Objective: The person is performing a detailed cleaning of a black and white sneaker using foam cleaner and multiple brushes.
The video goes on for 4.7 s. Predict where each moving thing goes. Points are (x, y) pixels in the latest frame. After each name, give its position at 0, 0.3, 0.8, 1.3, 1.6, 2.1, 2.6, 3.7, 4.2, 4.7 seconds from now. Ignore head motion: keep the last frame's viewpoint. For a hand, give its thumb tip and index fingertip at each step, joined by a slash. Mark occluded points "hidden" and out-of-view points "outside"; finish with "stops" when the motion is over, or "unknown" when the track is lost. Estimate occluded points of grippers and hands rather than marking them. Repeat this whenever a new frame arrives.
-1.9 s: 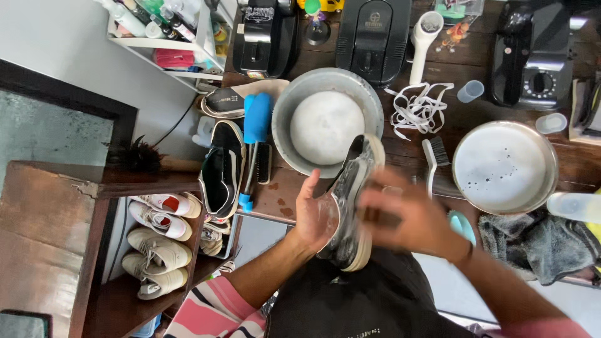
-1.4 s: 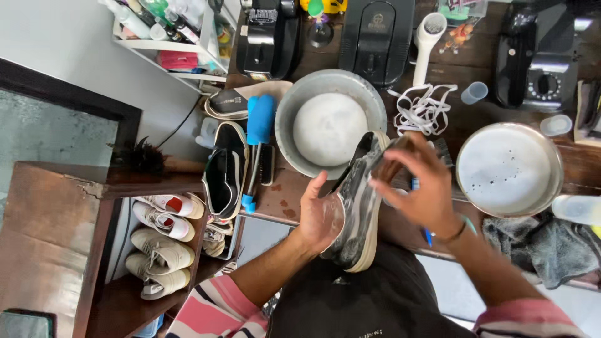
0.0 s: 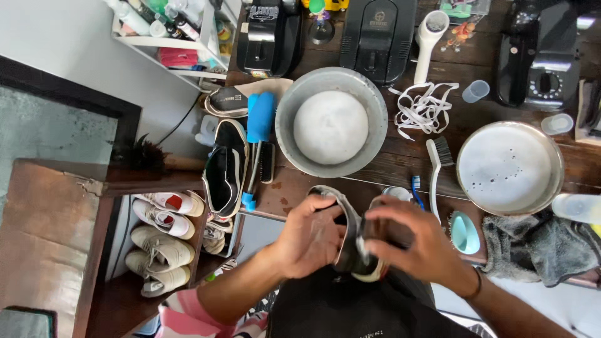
black and white sneaker: (355, 239) (358, 232) (354, 225) (364, 216) (361, 214) (348, 206) (356, 216) (366, 188) (371, 192) (371, 193)
wooden scrub brush: (375, 230) (373, 220) (377, 212) (396, 220) (392, 215) (367, 246) (388, 210) (409, 209) (394, 228) (385, 234)
left hand: (331, 201)/(351, 216) (340, 184)/(363, 204) (347, 257)/(365, 229) (391, 269)/(392, 241) (394, 264)/(391, 238) (391, 260)/(391, 236) (386, 268)/(388, 233) (344, 221)/(405, 199) (343, 219)/(402, 193) (337, 218)/(399, 196)
right hand: (367, 248)/(367, 216) (359, 227)/(363, 202) (372, 216)/(370, 200) (383, 238)/(392, 211) (387, 224)/(394, 204) (350, 278)/(355, 240) (377, 227)/(389, 194) (384, 241)/(412, 201) (366, 258)/(388, 223) (358, 267)/(380, 228)

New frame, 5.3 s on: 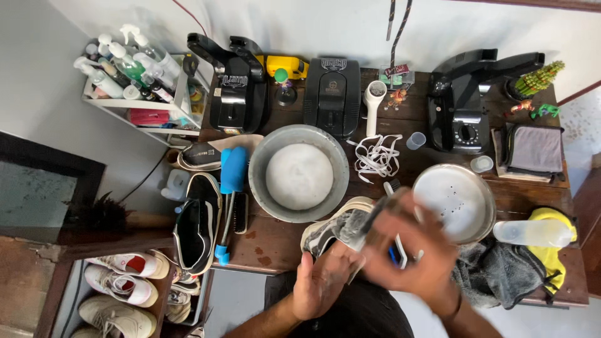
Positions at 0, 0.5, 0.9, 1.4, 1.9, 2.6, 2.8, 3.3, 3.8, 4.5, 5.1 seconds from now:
black and white sneaker: (340, 230) (339, 224) (335, 224) (341, 235) (345, 248) (331, 241) (330, 244) (330, 243) (336, 239) (335, 238) (340, 249)
wooden scrub brush: (385, 223) (370, 241) (373, 235) (387, 225) (385, 225) (353, 269) (354, 271) (361, 248) (380, 237) (370, 248) (400, 219)
left hand: (305, 254)/(369, 233) (297, 250)/(362, 221) (304, 248)/(371, 221) (302, 254)/(377, 243) (312, 256)/(368, 258) (307, 250)/(357, 251) (312, 254)/(365, 249) (319, 254)/(370, 241) (314, 261)/(367, 272) (306, 263)/(365, 238) (307, 253)/(363, 253)
right hand: (366, 242)/(377, 222) (350, 266)/(362, 231) (355, 259)/(356, 227) (377, 243)/(383, 215) (366, 245)/(387, 210) (341, 303)/(350, 265) (344, 311)/(351, 268) (344, 285)/(357, 248) (367, 249)/(376, 227) (355, 265)/(372, 233) (382, 235)/(403, 208)

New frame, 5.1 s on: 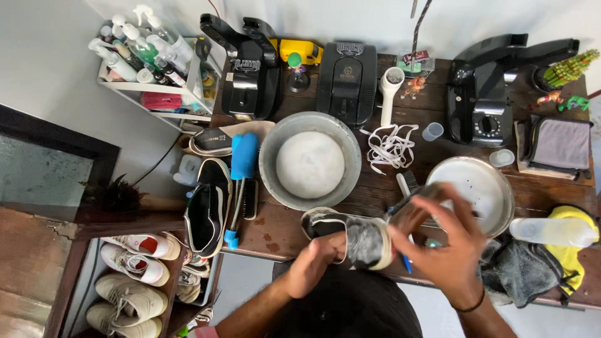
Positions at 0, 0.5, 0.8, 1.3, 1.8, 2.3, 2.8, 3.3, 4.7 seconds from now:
black and white sneaker: (349, 238) (321, 263) (332, 253) (338, 248) (350, 245) (361, 207) (348, 193) (344, 194) (344, 198)
wooden scrub brush: (413, 210) (351, 253) (344, 283) (359, 275) (369, 275) (386, 221) (375, 201) (364, 232) (358, 267)
left hand: (315, 241)/(373, 243) (316, 277)/(323, 255) (339, 267)/(338, 268) (348, 277)/(338, 277) (355, 291)/(342, 282) (373, 250)/(346, 239) (365, 232)/(351, 228) (363, 242)/(349, 236) (362, 248)/(366, 226)
right hand: (393, 226)/(417, 199) (349, 274)/(349, 243) (336, 321)/(337, 270) (348, 304)/(353, 262) (362, 300)/(371, 258) (373, 246)/(392, 212) (359, 219)/(375, 181) (355, 258)/(366, 215) (353, 302)/(352, 256)

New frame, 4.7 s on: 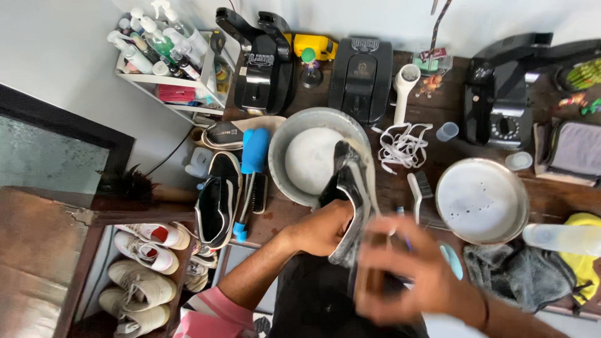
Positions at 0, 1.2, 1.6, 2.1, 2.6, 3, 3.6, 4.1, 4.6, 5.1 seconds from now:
black and white sneaker: (356, 201) (367, 236) (364, 215) (365, 230) (359, 216) (361, 223) (362, 237) (365, 232) (366, 226) (358, 214)
wooden scrub brush: (368, 270) (387, 231) (365, 260) (387, 211) (369, 258) (381, 227) (373, 229) (382, 190) (362, 216) (355, 237)
left hand: (372, 251)/(377, 230) (361, 279)/(384, 235) (368, 267)/(375, 243) (368, 261)/(380, 241) (362, 279)/(380, 233) (367, 261)/(382, 204) (355, 274)/(374, 210) (353, 261)/(371, 213) (340, 240)/(355, 233) (336, 228)/(359, 212)
right hand: (362, 305)/(362, 260) (370, 256)/(387, 218) (355, 311)/(362, 244) (372, 234)/(393, 194) (360, 297)/(362, 250) (369, 254)/(384, 210) (360, 252)/(375, 208) (367, 206)/(384, 171) (351, 232)/(364, 195) (337, 261)/(349, 215)

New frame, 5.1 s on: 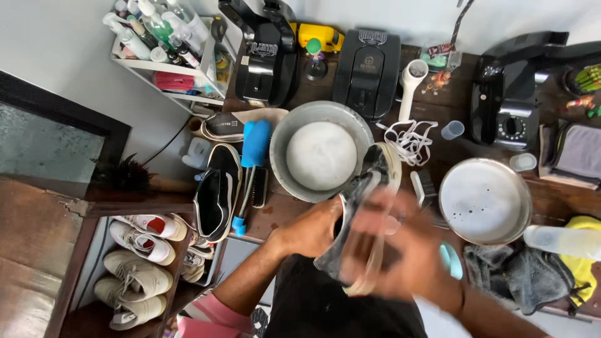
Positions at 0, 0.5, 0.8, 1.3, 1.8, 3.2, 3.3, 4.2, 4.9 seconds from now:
black and white sneaker: (362, 216) (356, 221) (355, 217) (359, 226) (360, 220) (366, 188) (367, 183) (363, 182) (359, 188)
wooden scrub brush: (362, 242) (371, 210) (356, 246) (388, 178) (357, 247) (401, 209) (370, 262) (379, 249) (401, 214)
left hand: (340, 230)/(364, 214) (356, 241)/(368, 209) (336, 234)/(339, 230) (362, 254)/(376, 207) (350, 237)/(368, 216) (391, 224)/(375, 148) (395, 222)/(374, 148) (383, 213)/(371, 150) (386, 234)/(371, 147)
right hand: (343, 267)/(357, 219) (359, 220)/(371, 193) (345, 274)/(352, 228) (375, 193)/(395, 165) (342, 278)/(354, 232) (383, 232)/(407, 190) (351, 299)/(366, 250) (363, 291)/(377, 240) (388, 239)/(399, 200)

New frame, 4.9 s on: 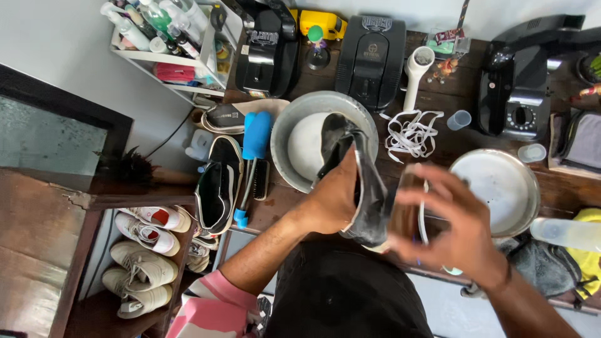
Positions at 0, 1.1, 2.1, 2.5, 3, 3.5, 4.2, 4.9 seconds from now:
black and white sneaker: (361, 182) (364, 171) (354, 168) (360, 170) (352, 161) (347, 156) (369, 179) (376, 191)
wooden scrub brush: (405, 208) (376, 241) (389, 210) (365, 235) (384, 229) (407, 207) (369, 260) (426, 131)
left hand: (389, 229)/(374, 139) (390, 199)/(368, 129) (365, 182)/(348, 131) (390, 184)/(356, 133) (376, 181)/(347, 123) (378, 210)/(355, 140) (377, 246)/(363, 164) (368, 223)/(381, 214)
right hand: (391, 234)/(403, 194) (364, 281)/(377, 236) (364, 233)/(390, 201) (340, 269)/(356, 237) (357, 251)/(384, 219) (383, 241)/(408, 197) (357, 305)/(363, 250) (454, 141)/(426, 116)

